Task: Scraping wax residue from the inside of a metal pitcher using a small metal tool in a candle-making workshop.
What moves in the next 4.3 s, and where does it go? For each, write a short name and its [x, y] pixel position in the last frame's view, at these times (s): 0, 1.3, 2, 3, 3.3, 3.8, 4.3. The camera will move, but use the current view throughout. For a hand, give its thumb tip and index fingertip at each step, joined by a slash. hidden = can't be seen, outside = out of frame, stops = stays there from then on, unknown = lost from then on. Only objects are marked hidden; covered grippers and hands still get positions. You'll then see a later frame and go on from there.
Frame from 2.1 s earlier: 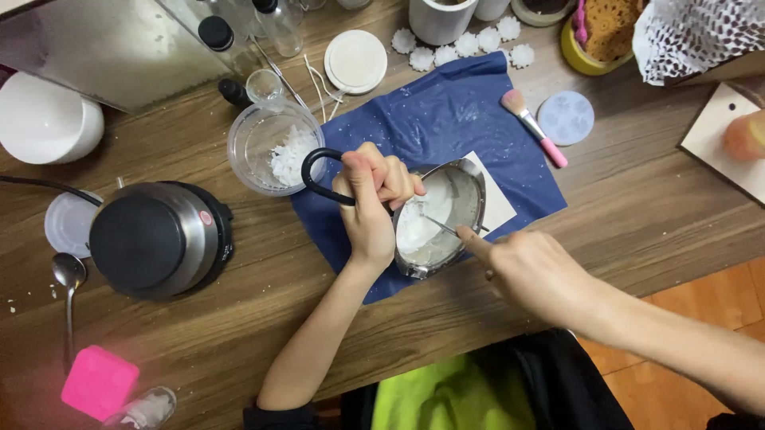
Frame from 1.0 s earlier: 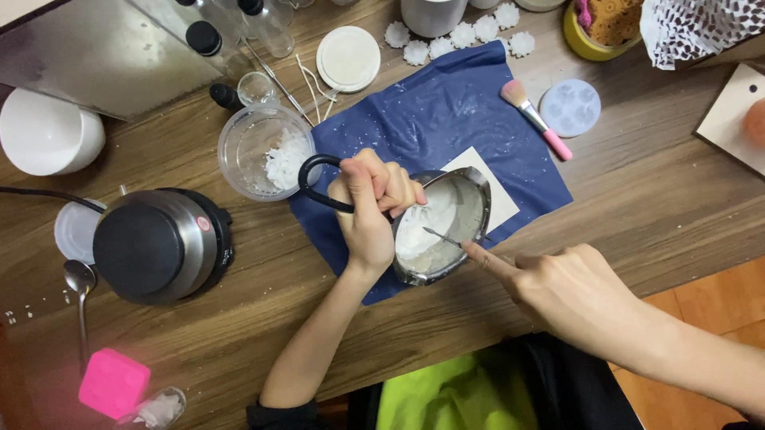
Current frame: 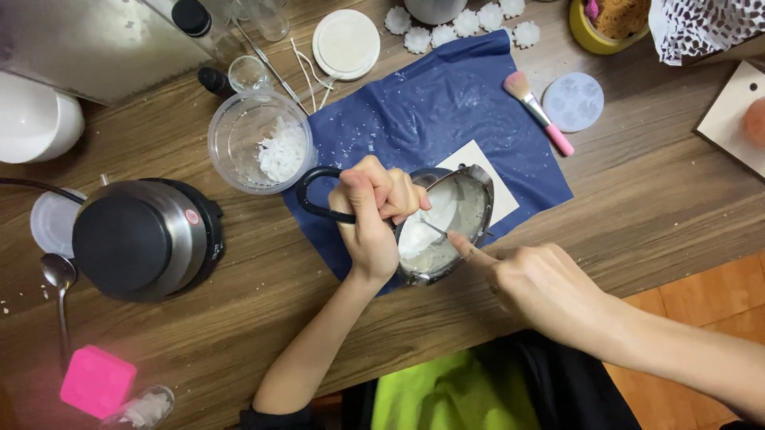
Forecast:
thin metal scraping tool: [443, 233] [457, 243] [451, 242] [439, 243] [444, 238] [448, 238] [466, 237]
left hand: [345, 175]/[378, 208] [352, 177]/[386, 212] [366, 189]/[393, 220] [354, 187]/[388, 228] [353, 189]/[390, 229] [358, 192]/[387, 223] [365, 191]/[394, 225]
right hand: [520, 289]/[454, 229] [519, 288]/[473, 239] [530, 288]/[462, 239] [491, 292]/[453, 246] [482, 277]/[455, 246] [508, 289]/[462, 241] [515, 288]/[480, 238]

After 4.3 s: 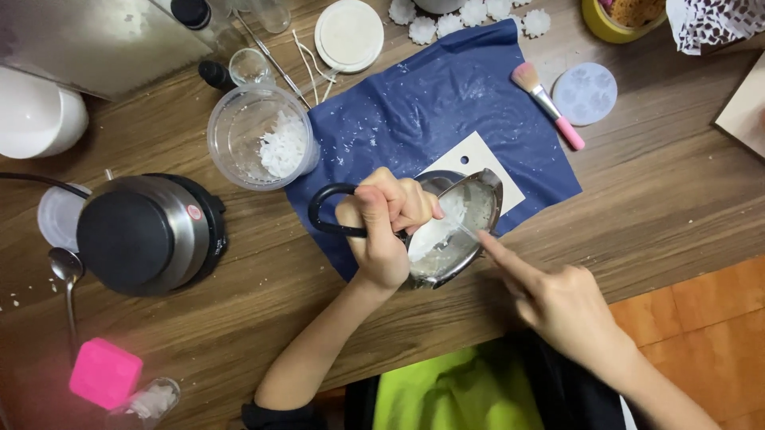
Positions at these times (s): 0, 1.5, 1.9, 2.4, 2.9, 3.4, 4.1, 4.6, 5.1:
thin metal scraping tool: [471, 234] [455, 245] [452, 242] [446, 240] [437, 239] [436, 233] [447, 247] [445, 238] [448, 236]
left hand: [363, 189]/[394, 224] [360, 192]/[388, 222] [360, 187]/[390, 219] [354, 189]/[385, 218] [353, 188]/[385, 220] [329, 189]/[375, 222] [355, 184]/[382, 215] [357, 183]/[386, 217] [359, 185]/[389, 216]
right hand: [520, 287]/[485, 236] [535, 292]/[475, 240] [533, 288]/[471, 237] [525, 286]/[463, 237] [502, 284]/[453, 242] [487, 282]/[451, 241] [521, 286]/[465, 241] [523, 276]/[462, 231] [533, 262]/[463, 227]

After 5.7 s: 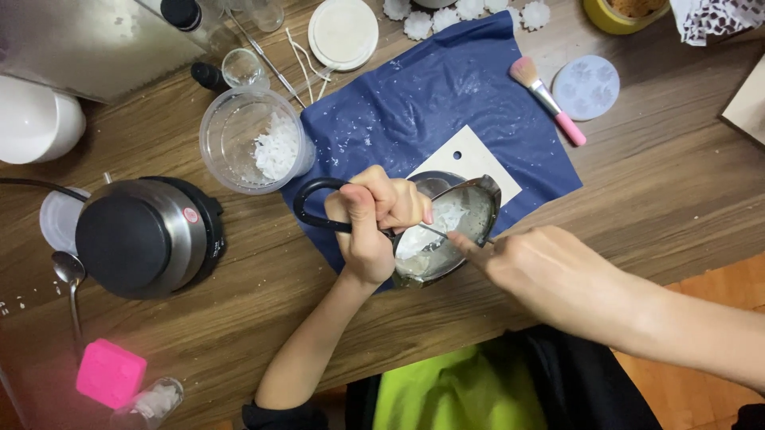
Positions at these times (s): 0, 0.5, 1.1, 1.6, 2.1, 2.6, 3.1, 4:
thin metal scraping tool: [441, 234] [430, 227] [442, 241] [442, 239] [437, 235] [437, 225] [441, 224] [428, 221]
left hand: [348, 188]/[382, 219] [333, 180]/[369, 212] [333, 178]/[367, 220] [326, 193]/[373, 227] [326, 181]/[368, 219] [330, 182]/[369, 220] [347, 191]/[382, 219] [330, 191]/[370, 226]
right hand: [523, 264]/[453, 227] [496, 268]/[443, 228] [455, 256]/[434, 230] [454, 255]/[441, 230] [476, 269]/[447, 245] [489, 259]/[464, 250] [517, 248]/[480, 258] [476, 269]/[440, 232]

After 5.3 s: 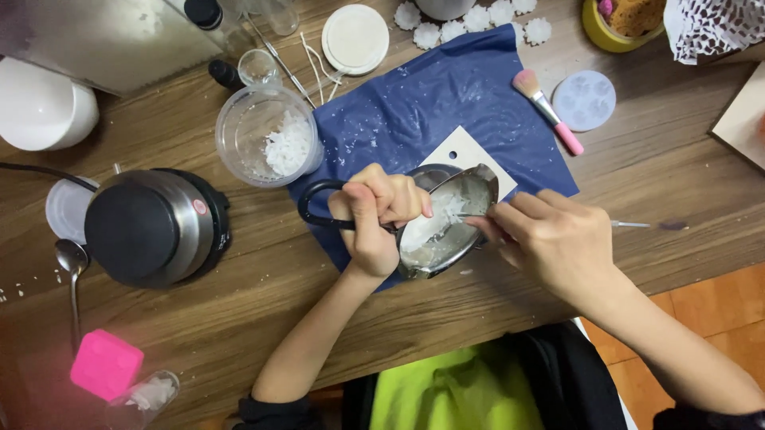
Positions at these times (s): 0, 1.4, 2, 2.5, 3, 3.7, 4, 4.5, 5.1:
metal pitcher with black handle: [440, 221] [416, 226] [410, 226] [410, 227] [420, 225] [426, 224] [421, 221] [427, 216] [432, 214]
thin metal scraping tool: [538, 220] hidden hidden [559, 304] [548, 277] [548, 221] [578, 249] [535, 239] [457, 232]
left hand: [345, 184]/[380, 221] [349, 178]/[383, 216] [353, 176]/[385, 217] [345, 180]/[377, 215] [344, 181]/[375, 212] [348, 180]/[379, 216] [346, 177]/[375, 209] stops
right hand: [485, 220]/[501, 222] [548, 239]/[523, 216] unknown

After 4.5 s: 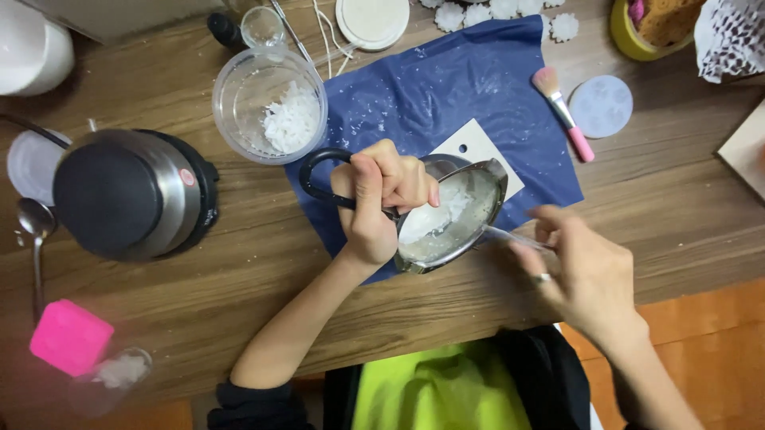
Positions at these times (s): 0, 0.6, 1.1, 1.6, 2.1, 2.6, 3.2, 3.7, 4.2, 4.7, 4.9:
metal pitcher with black handle: [445, 216] [450, 214] [456, 216] [456, 214] [457, 213] [460, 216] [462, 215] [462, 218] [465, 217] [457, 219] [457, 218]
thin metal scraping tool: [538, 245] [461, 231] [454, 237] [446, 238] [453, 236] [448, 233] [437, 236] [435, 236] [454, 222] [452, 236] [452, 235]
left hand: [361, 161]/[387, 197] [361, 162]/[388, 200] [369, 172]/[394, 204] [365, 175]/[393, 206] [366, 174]/[392, 204] [364, 173]/[391, 206] [364, 176]/[392, 210] [363, 181]/[391, 213] stops
right hand: [529, 249]/[540, 219] [532, 261]/[478, 229] [534, 275]/[471, 232] [512, 282]/[462, 235] [513, 295]/[473, 230] [517, 276]/[465, 223] [488, 276]/[446, 234] [494, 278]/[451, 231] [486, 291]/[462, 233] [525, 283]/[471, 228] [524, 273]/[468, 224]

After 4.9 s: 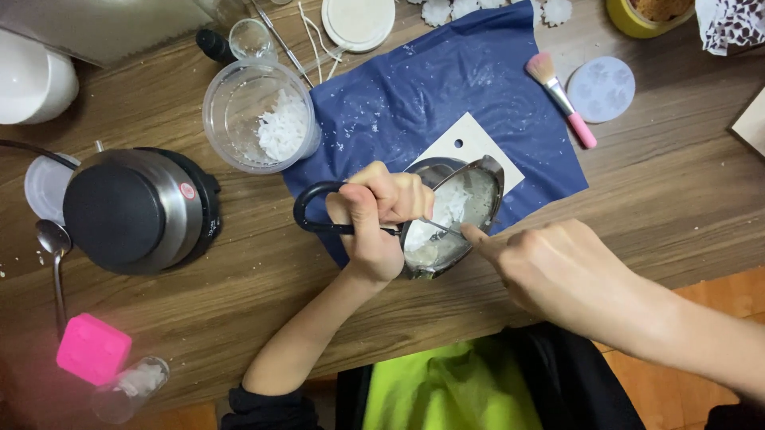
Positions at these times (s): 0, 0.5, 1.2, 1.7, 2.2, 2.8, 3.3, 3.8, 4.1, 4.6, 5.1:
thin metal scraping tool: [453, 232] [439, 233] [442, 237] [460, 236] [455, 237] [446, 234] [452, 227] [485, 220] [576, 232] [581, 197] [572, 226]
left hand: [350, 188]/[385, 215] [350, 191]/[383, 219] [350, 200]/[387, 222] [347, 192]/[383, 221] [344, 193]/[382, 222] [342, 202]/[380, 222] [330, 199]/[378, 226] [336, 196]/[382, 222] [337, 197]/[379, 216] [341, 196]/[381, 216] [343, 193]/[381, 215]
right hand: [528, 267]/[468, 219] [483, 262]/[446, 228] [486, 291]/[456, 231] [524, 282]/[479, 226] [529, 273]/[473, 223] [504, 265]/[459, 227] [490, 255]/[461, 229] [527, 260]/[492, 216] [517, 240]/[510, 213] [458, 218]/[552, 220] [509, 222]/[505, 204]

